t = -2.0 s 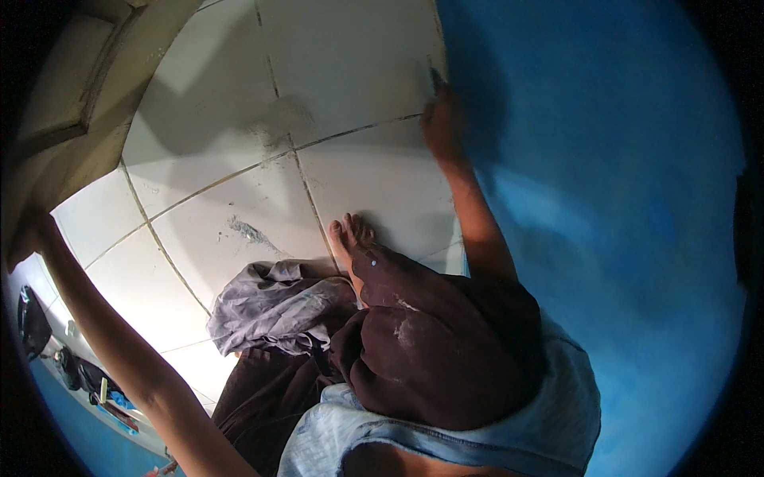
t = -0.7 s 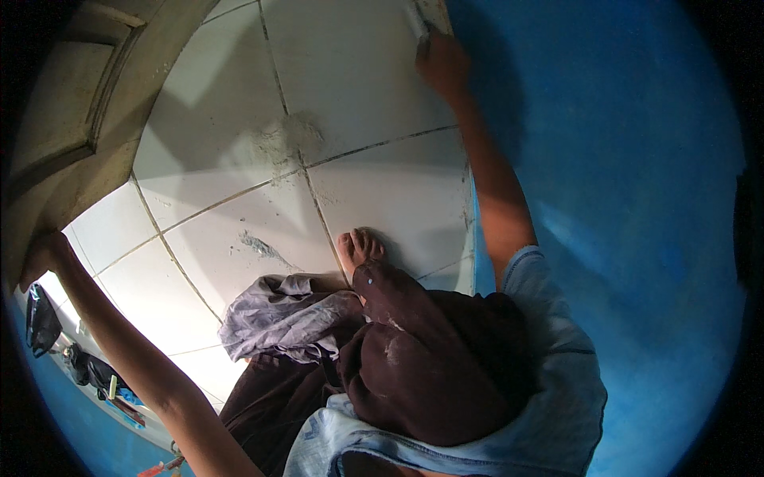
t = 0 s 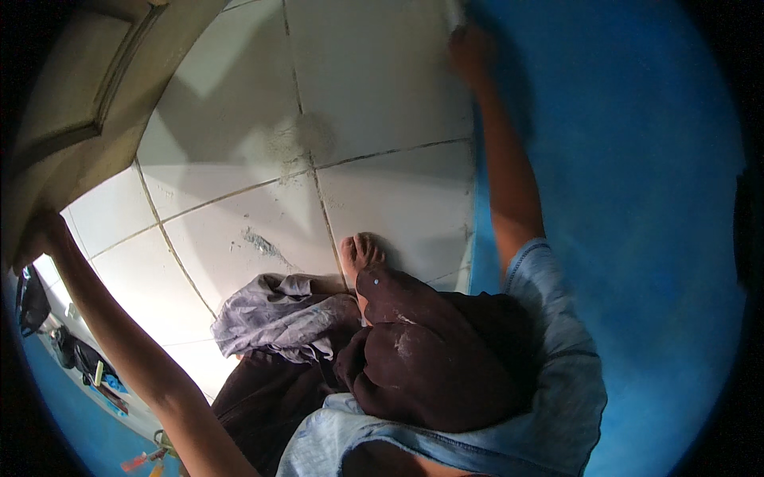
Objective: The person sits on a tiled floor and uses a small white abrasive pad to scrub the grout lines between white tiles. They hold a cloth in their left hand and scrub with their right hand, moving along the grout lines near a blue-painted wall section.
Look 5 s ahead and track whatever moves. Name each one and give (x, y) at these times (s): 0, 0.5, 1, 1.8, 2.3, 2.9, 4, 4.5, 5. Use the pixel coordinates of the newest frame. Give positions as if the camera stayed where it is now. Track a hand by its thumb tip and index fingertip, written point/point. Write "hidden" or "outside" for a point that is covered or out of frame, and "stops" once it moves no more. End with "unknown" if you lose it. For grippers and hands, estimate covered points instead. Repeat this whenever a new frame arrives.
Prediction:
flat rectangular metal scraper: (455, 14) (427, 26) (438, 9) outside outside (408, 23) (354, 56) (246, 333) outside
right hand: (450, 28)/(459, 24) (437, 49)/(440, 37) (443, 34)/(440, 20) (445, 21)/(452, 18) (400, 15)/(400, 5) (401, 37)/(405, 26) (365, 67)/(370, 50) (244, 348)/(266, 330) unknown

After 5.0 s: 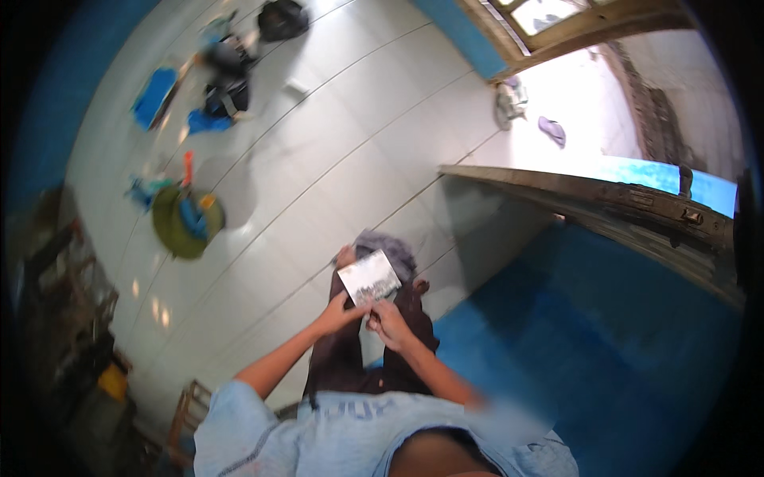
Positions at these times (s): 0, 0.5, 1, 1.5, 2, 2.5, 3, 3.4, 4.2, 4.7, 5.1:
flat rectangular metal scraper: (369, 278) (329, 314) (262, 300) (183, 216) (206, 220) (243, 284) (271, 400) (281, 404) (284, 413) (342, 420) (417, 392)
small white pad: hidden (480, 346) (437, 366) (400, 380) (347, 380) (265, 421) (226, 411) hidden hidden hidden hidden
left hand: (362, 307)/(359, 288) (336, 331)/(333, 336) (271, 318)/(268, 328) (187, 239)/(184, 246) (204, 240)/(195, 242) (235, 294)/(230, 288) (264, 403)/(268, 392) (272, 409)/(270, 400) unknown
right hand: (368, 302)/(361, 311) (466, 346)/(472, 350) (463, 372)/(463, 377) (400, 375)/(396, 381) (344, 383)/(347, 378) (266, 422)/(262, 422) (228, 413)/(219, 405) (266, 410)/(264, 399) (276, 417)/(272, 418) (340, 422)/(336, 420) (420, 406)/(425, 401)

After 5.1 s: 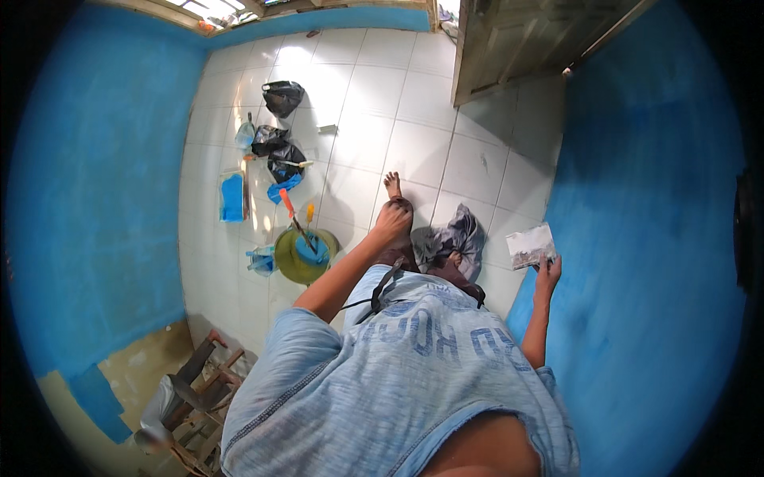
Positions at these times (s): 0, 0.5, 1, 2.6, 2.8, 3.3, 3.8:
flat rectangular metal scraper: (531, 246) (439, 151) (417, 110) hidden hidden hidden hidden
left hand: (407, 234)/(406, 217) (353, 183)/(350, 183) (339, 102)/(339, 109) (290, 61)/(292, 69) (288, 59)/(290, 67) (286, 57)/(289, 66) (201, 42)/(202, 46)
right hand: (541, 256)/(545, 252) (448, 140)/(441, 146) (421, 95)/(432, 104) outside outside outside outside

